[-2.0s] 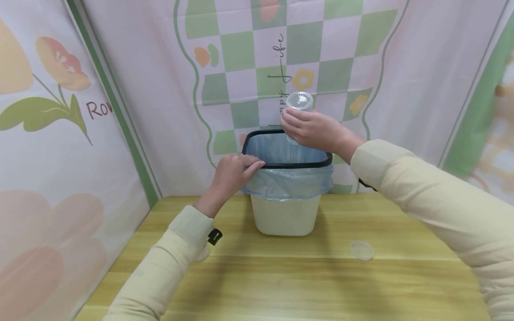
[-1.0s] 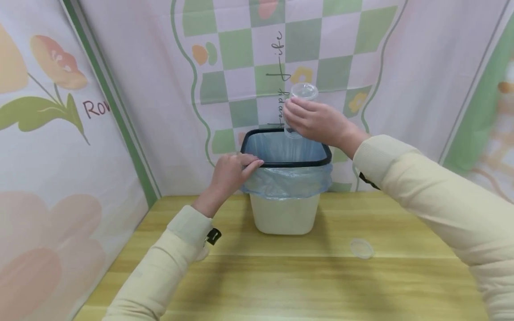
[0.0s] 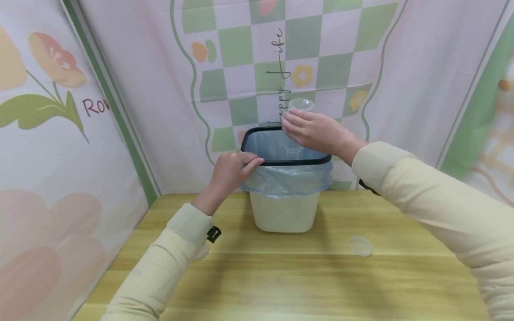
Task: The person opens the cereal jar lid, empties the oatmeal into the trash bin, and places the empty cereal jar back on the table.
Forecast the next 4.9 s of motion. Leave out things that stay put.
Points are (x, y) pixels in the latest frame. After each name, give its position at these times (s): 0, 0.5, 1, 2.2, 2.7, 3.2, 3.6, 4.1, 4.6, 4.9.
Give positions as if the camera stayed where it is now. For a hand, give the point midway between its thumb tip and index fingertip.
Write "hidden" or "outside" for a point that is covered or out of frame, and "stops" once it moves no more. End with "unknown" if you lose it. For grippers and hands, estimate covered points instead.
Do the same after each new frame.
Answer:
clear plastic jar: (298, 122) (306, 122) (319, 119) (352, 142) (353, 162) (348, 181) (348, 197) (345, 207) (344, 211) (343, 211)
right hand: (301, 124) (320, 110) (345, 111) (365, 149) (363, 170) (359, 188) (356, 200) (353, 210) (351, 213) (351, 215)

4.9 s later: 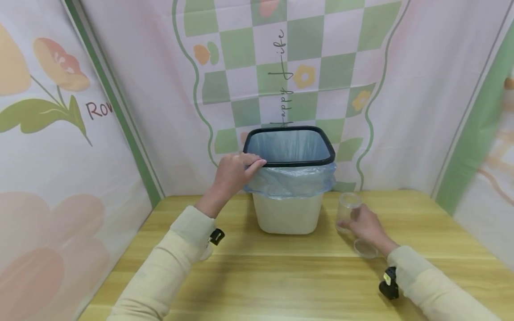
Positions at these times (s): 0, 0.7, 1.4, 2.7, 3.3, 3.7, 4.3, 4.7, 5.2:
clear plastic jar: (205, 251) (205, 251) (205, 251) (205, 251) (205, 251) (207, 240) (208, 240) (215, 241) (241, 246)
round translucent jar lid: hidden hidden hidden (194, 225) (194, 225) (194, 226) (194, 226) (199, 225) (227, 229)
left hand: (275, 162) (274, 161) (255, 162) (201, 205) (198, 224) (205, 231) (212, 238) (216, 237) (241, 242)
right hand: (356, 217) (356, 218) (364, 215) (356, 234) (342, 243) (335, 248) (326, 255) (323, 256) (317, 254)

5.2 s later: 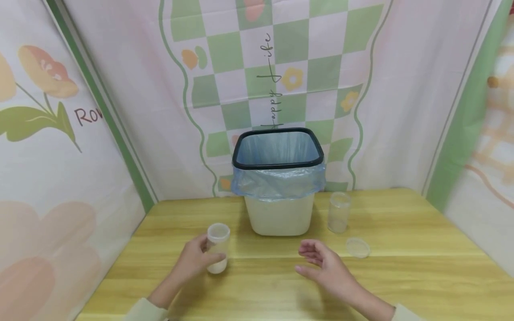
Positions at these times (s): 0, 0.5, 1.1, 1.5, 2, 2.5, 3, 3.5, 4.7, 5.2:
clear plastic jar: (217, 249) (246, 259) (269, 264) (273, 265) (275, 268) (277, 275) (276, 270) (279, 268) stops
round translucent jar lid: (218, 232) (251, 242) (279, 246) (287, 249) (289, 251) (288, 252) (285, 247) (291, 249) stops
left hand: (233, 244) (263, 257) (285, 265) (291, 262) (291, 266) (295, 275) (293, 270) (297, 267) stops
right hand: (308, 255) (297, 252) (292, 251) (294, 248) (294, 249) (294, 252) (296, 245) (296, 249) stops

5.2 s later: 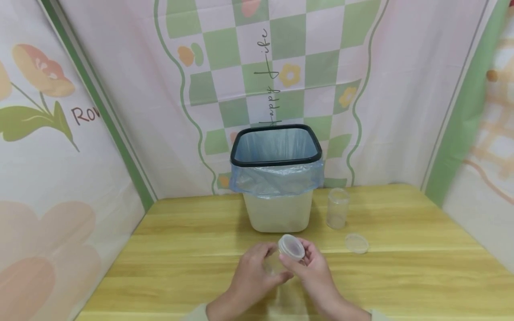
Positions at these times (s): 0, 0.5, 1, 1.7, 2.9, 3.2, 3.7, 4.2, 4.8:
round translucent jar lid: (292, 247) (290, 247) (291, 248) (289, 248) (287, 244) (289, 248) (287, 247) (290, 239) (314, 223)
right hand: (297, 248) (296, 249) (298, 248) (295, 248) (297, 243) (294, 248) (294, 246) (300, 237) (322, 221)

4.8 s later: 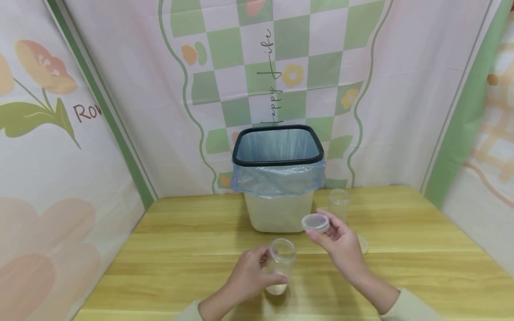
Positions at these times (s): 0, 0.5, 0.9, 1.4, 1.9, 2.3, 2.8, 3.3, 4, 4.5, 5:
round translucent jar lid: (316, 223) (331, 224) (333, 232) (334, 244) (333, 249) (332, 251) (332, 251) (332, 252) (335, 253) stops
left hand: (295, 269) (295, 270) (294, 273) (294, 271) (293, 271) (292, 271) (291, 270) (291, 262) stops
right hand: (323, 221) (336, 222) (339, 231) (343, 245) (343, 249) (342, 254) (341, 255) (337, 250) (322, 259) (305, 264) (299, 270)

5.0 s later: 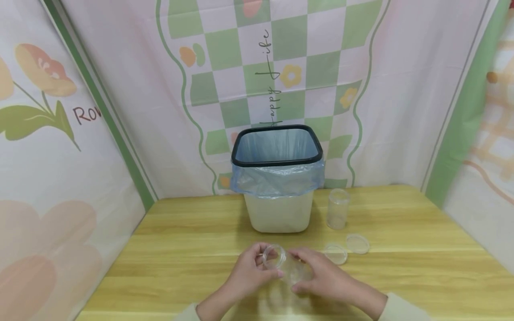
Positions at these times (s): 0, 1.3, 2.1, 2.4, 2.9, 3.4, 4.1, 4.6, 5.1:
clear plastic jar: (288, 267) (295, 260) (299, 256) (301, 254) (308, 243) (324, 218) (337, 158) (324, 126) (304, 124)
left hand: (289, 262) (274, 227) (260, 166) (262, 158) stops
right hand: (299, 270) (304, 265) (309, 260) (310, 258) (318, 246) (333, 223) (347, 164) (339, 132) (323, 126)

